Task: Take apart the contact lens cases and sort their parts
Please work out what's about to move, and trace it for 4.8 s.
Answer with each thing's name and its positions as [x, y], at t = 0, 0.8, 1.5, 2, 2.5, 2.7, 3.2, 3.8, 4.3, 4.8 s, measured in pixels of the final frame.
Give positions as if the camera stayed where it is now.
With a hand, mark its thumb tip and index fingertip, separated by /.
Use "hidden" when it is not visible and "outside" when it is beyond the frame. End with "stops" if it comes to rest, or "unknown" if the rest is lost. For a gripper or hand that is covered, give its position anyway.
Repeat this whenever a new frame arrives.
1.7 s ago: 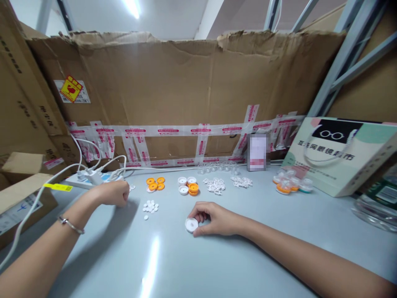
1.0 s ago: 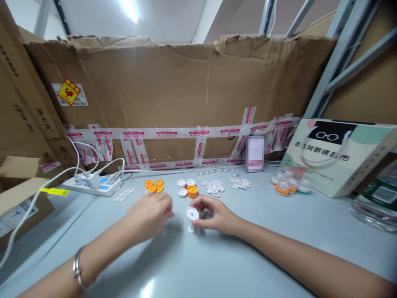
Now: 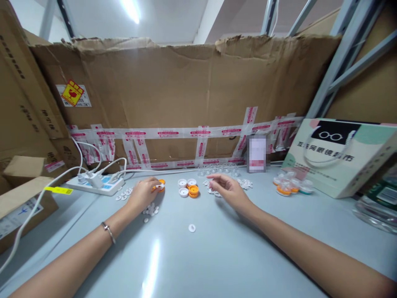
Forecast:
orange lens case body: [284, 191] [280, 190] [232, 222] [203, 219] [194, 221] [193, 222] stops
clear plastic case cover: hidden hidden [232, 214] [202, 214] [196, 216] stops
left hand: [161, 186]/[163, 188] [176, 212]/[182, 218] [132, 192]/[138, 191] [199, 245]/[192, 219] [197, 230]/[191, 225] stops
right hand: [212, 181]/[208, 178] [276, 187]/[279, 184] [230, 222]/[232, 214] [191, 224]/[202, 216] [193, 224]/[193, 220] [195, 228]/[189, 216] [192, 224]/[196, 212] [192, 225]/[197, 215] [193, 228]/[193, 213] [193, 226]/[191, 215]

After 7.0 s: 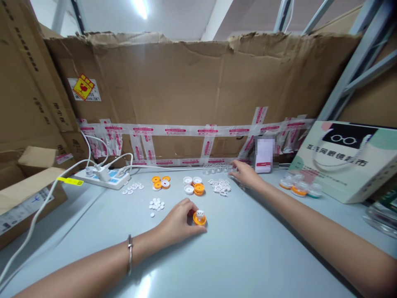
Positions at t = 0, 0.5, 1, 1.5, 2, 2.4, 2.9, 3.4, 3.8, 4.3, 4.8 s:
orange lens case body: [199, 219] [199, 218] [199, 219] [201, 220] [205, 225] stops
white lens holder stem: [200, 214] [201, 212] [201, 214] [211, 194] [206, 199] [203, 201] [205, 209] [207, 211] [191, 190] [193, 191] [203, 200]
left hand: [204, 230]/[199, 219] [205, 228]/[199, 219] [204, 226]/[199, 221] [203, 227]/[205, 220] [204, 207]/[208, 194] [201, 206]/[207, 199] [201, 210]/[207, 209] [203, 214]/[209, 210] [189, 195]/[195, 189] [191, 195]/[194, 189] [199, 205]/[204, 200]
right hand: [231, 173]/[229, 167] [202, 215]/[200, 208] [204, 216]/[196, 216] [210, 200]/[203, 193] [210, 200]/[208, 196] [204, 199]/[202, 200] [202, 209]/[196, 207] [204, 205]/[204, 209] [227, 183]/[226, 184] [220, 184]/[223, 188] [202, 208]/[204, 204]

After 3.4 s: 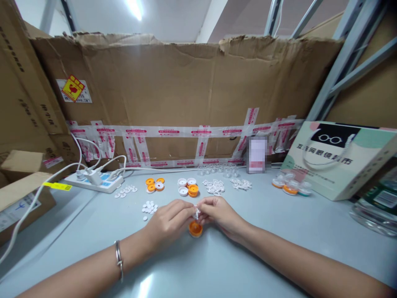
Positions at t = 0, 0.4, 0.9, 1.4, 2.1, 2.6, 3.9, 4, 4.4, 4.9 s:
white lens holder stem: [197, 214] [181, 193] [183, 193] [192, 203] [194, 211] [197, 214] [209, 185] [228, 176] [244, 184] hidden
left hand: [192, 217]/[199, 213] [179, 198]/[185, 192] [181, 198]/[185, 191] [188, 208]/[193, 203] [190, 213]/[196, 212] [192, 218]/[198, 214] [190, 216]/[194, 200] [188, 215]/[192, 202] [191, 240]/[191, 215] [200, 241]/[194, 227]
right hand: [194, 208]/[194, 212] [219, 184]/[218, 186] [212, 186]/[215, 189] [191, 211]/[193, 207] [192, 211]/[184, 209] [192, 206]/[191, 210] [212, 186]/[210, 185] [228, 179]/[225, 179] [244, 184]/[243, 185] [194, 244]/[197, 225]

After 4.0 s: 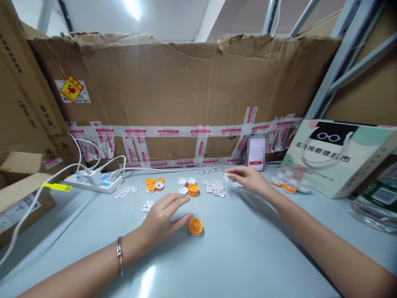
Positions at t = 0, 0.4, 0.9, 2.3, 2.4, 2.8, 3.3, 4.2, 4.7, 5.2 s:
orange lens case body: [196, 227] [196, 227] [196, 226] [183, 188] stops
white lens holder stem: [227, 175] [243, 183] hidden hidden hidden hidden hidden hidden hidden hidden
left hand: [188, 214]/[192, 201] [192, 239]/[191, 214] [200, 240]/[194, 226] [192, 236]/[193, 222] [192, 232]/[193, 223] [190, 229]/[191, 230] [183, 222]/[184, 225] [186, 215]/[188, 217] [193, 228]/[189, 230] [176, 210]/[176, 215]
right hand: [227, 178]/[224, 178] [243, 183]/[243, 184] [194, 242]/[197, 224] [193, 238]/[193, 217] [193, 242]/[194, 221] [192, 243]/[193, 226] [193, 239]/[192, 225] [192, 237]/[192, 222] [190, 240]/[194, 225] [192, 238]/[190, 223]

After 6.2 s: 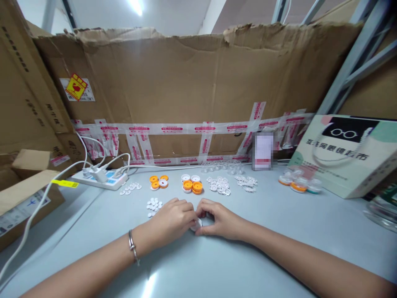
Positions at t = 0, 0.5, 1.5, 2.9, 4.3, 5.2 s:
white round base disc: [197, 224] [196, 224] [195, 222] [167, 188] stops
small white ring: hidden hidden hidden [195, 224] [138, 185] hidden
left hand: [195, 221]/[193, 224] [194, 224]/[188, 228] [127, 200]/[129, 203] [166, 190]/[169, 191] [139, 184]/[136, 187] [174, 194]/[172, 193]
right hand: [196, 235]/[199, 223] [196, 232]/[199, 223] [197, 234]/[194, 221] [209, 188]/[205, 183] [275, 170]/[274, 170] [247, 179]/[246, 176]

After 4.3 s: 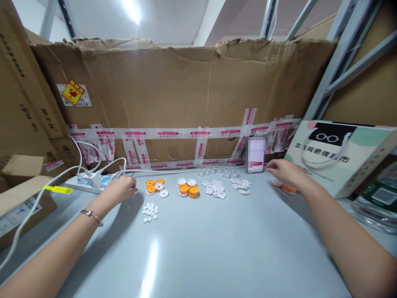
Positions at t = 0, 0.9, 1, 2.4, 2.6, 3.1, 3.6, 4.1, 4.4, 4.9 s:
white and orange lens case: hidden [238, 188] [215, 202] [195, 228] [195, 226] [195, 226] [194, 226] stops
clear plastic case cover: hidden [240, 181] [217, 195] [198, 223] [198, 221] [198, 220] [198, 222] [198, 221] [199, 219] [227, 164]
left hand: [135, 189]/[132, 192] [170, 198]/[168, 198] [187, 216]/[184, 209] [199, 238]/[197, 219] [199, 237]/[197, 216] [200, 234]/[196, 214] [199, 235]/[196, 211] [196, 235]/[194, 207] stops
right hand: [266, 173]/[265, 174] [239, 182]/[239, 179] [219, 197]/[217, 191] [197, 234]/[189, 219] [195, 231]/[193, 218] [197, 231]/[192, 215] [202, 230]/[192, 227] [195, 231]/[189, 215] [193, 230]/[192, 217] [223, 168]/[227, 162]

